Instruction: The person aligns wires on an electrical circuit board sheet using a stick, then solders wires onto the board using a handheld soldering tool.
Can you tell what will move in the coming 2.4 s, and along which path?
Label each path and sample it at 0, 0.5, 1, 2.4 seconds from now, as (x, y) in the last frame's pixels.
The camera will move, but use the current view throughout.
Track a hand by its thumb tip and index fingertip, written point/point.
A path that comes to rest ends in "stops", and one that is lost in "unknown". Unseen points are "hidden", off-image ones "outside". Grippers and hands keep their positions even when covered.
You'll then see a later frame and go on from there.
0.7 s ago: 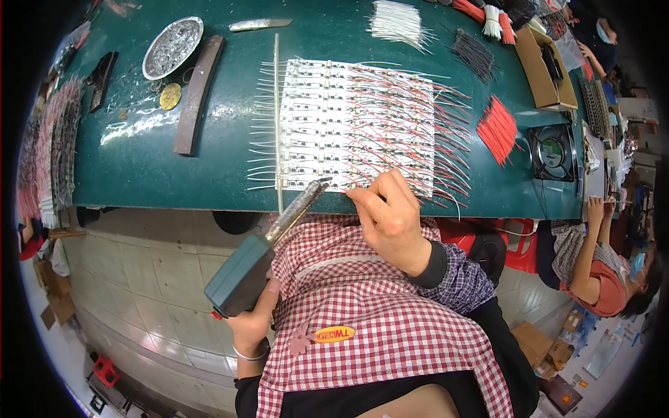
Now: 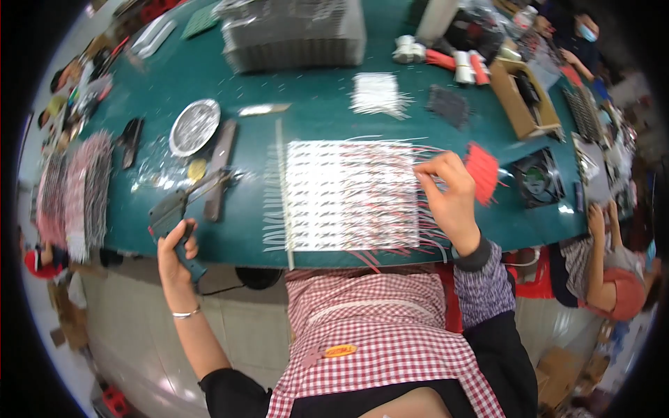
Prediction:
teal soldering gun: (174, 212) (172, 192) (180, 191) (180, 191)
long thin pale stick: (284, 194) (284, 194) (284, 194) (265, 285)
left hand: (181, 221)/(187, 220) (176, 200)/(173, 220) (265, 221)/(252, 230) (264, 348)/(277, 343)
right hand: (422, 176)/(422, 171) (456, 121)/(458, 119) (405, 206)/(403, 156) (293, 236)/(293, 229)

